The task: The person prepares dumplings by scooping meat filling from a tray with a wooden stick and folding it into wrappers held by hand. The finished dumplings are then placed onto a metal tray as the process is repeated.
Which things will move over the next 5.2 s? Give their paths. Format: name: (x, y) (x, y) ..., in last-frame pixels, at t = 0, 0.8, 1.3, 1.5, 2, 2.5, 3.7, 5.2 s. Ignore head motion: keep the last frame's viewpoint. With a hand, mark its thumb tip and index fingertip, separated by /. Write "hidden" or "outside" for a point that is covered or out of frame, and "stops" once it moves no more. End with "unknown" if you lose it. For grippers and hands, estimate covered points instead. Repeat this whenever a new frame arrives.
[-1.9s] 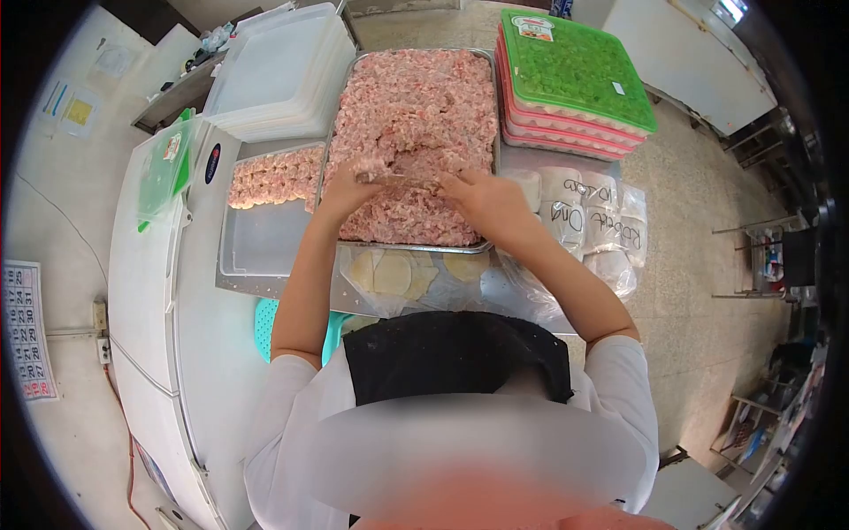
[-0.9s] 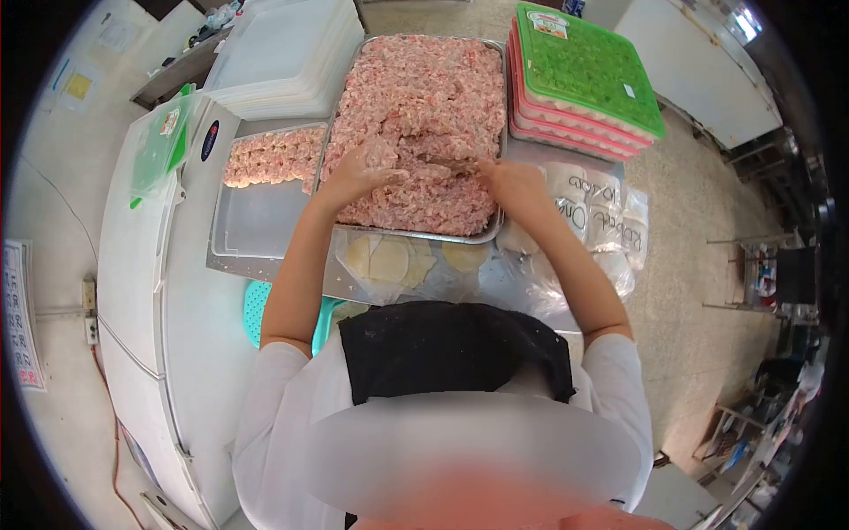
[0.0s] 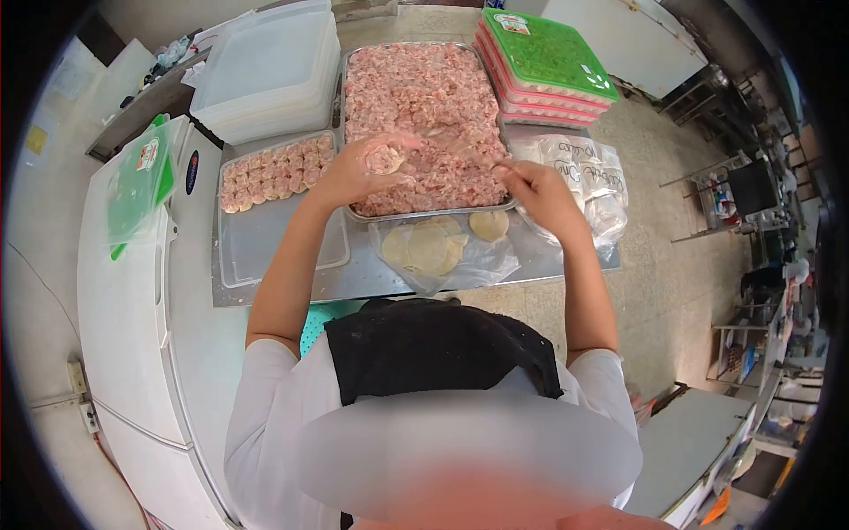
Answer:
flat wooden stick: (475, 155) (329, 199) (444, 220) (463, 223) (458, 131) (451, 154) (448, 154) (486, 114)
meat dumpling in round wrapper: (385, 159) (276, 189) (308, 195) stops
meat dumpling in round wrapper: hidden hidden hidden hidden hidden (440, 246) (371, 208) (431, 126)
left hand: (407, 181)/(412, 134) (292, 211)/(286, 180) (312, 207)/(298, 180) (320, 202)/(305, 175) (300, 250)/(283, 223) (441, 253)/(442, 237) (360, 194)/(367, 187) (402, 106)/(414, 94)
right hand: (501, 175)/(498, 169) (363, 219)/(370, 199) (454, 247)/(460, 236) (470, 242)/(469, 238) (498, 134)/(506, 137) (480, 159)/(482, 161) (469, 164)/(474, 167) (517, 129)/(510, 131)

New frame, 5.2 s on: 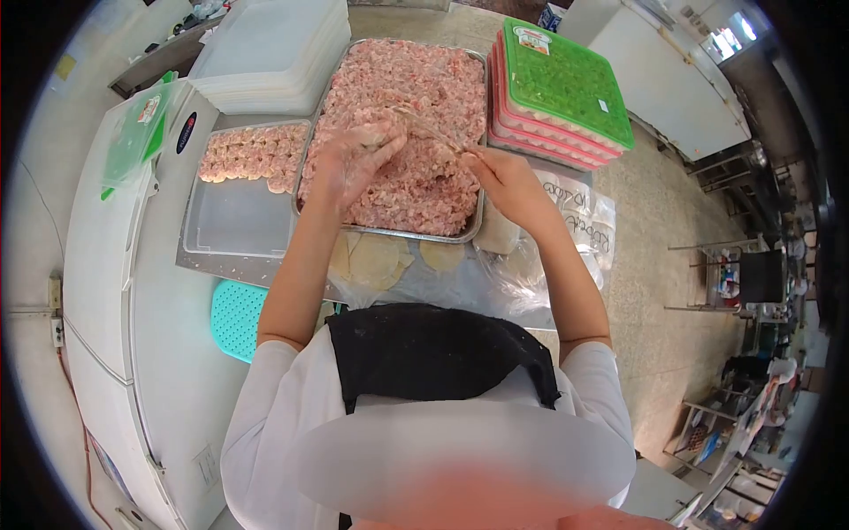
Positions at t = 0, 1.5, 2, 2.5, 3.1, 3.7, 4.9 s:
flat wooden stick: (438, 136) (419, 168) (367, 198) (249, 210) (368, 241) (418, 185) (413, 160)
meat dumpling in round wrapper: (374, 140) (372, 156) (328, 178) (232, 200) (241, 193) (250, 184) hidden
round dumpling wrapper: hidden hidden hidden hidden hidden (356, 262) (337, 172)
left hand: (340, 116)/(367, 102) (393, 168)/(380, 144) (345, 206)/(352, 170) (243, 228)/(255, 181) (248, 205)/(242, 180) (260, 200)/(252, 172) (320, 166)/(325, 154)
right hand: (469, 160)/(467, 160) (451, 185)/(446, 171) (408, 219)/(406, 202) (274, 231)/(279, 208) (371, 280)/(373, 274) (436, 202)/(454, 211) (433, 170)/(438, 181)

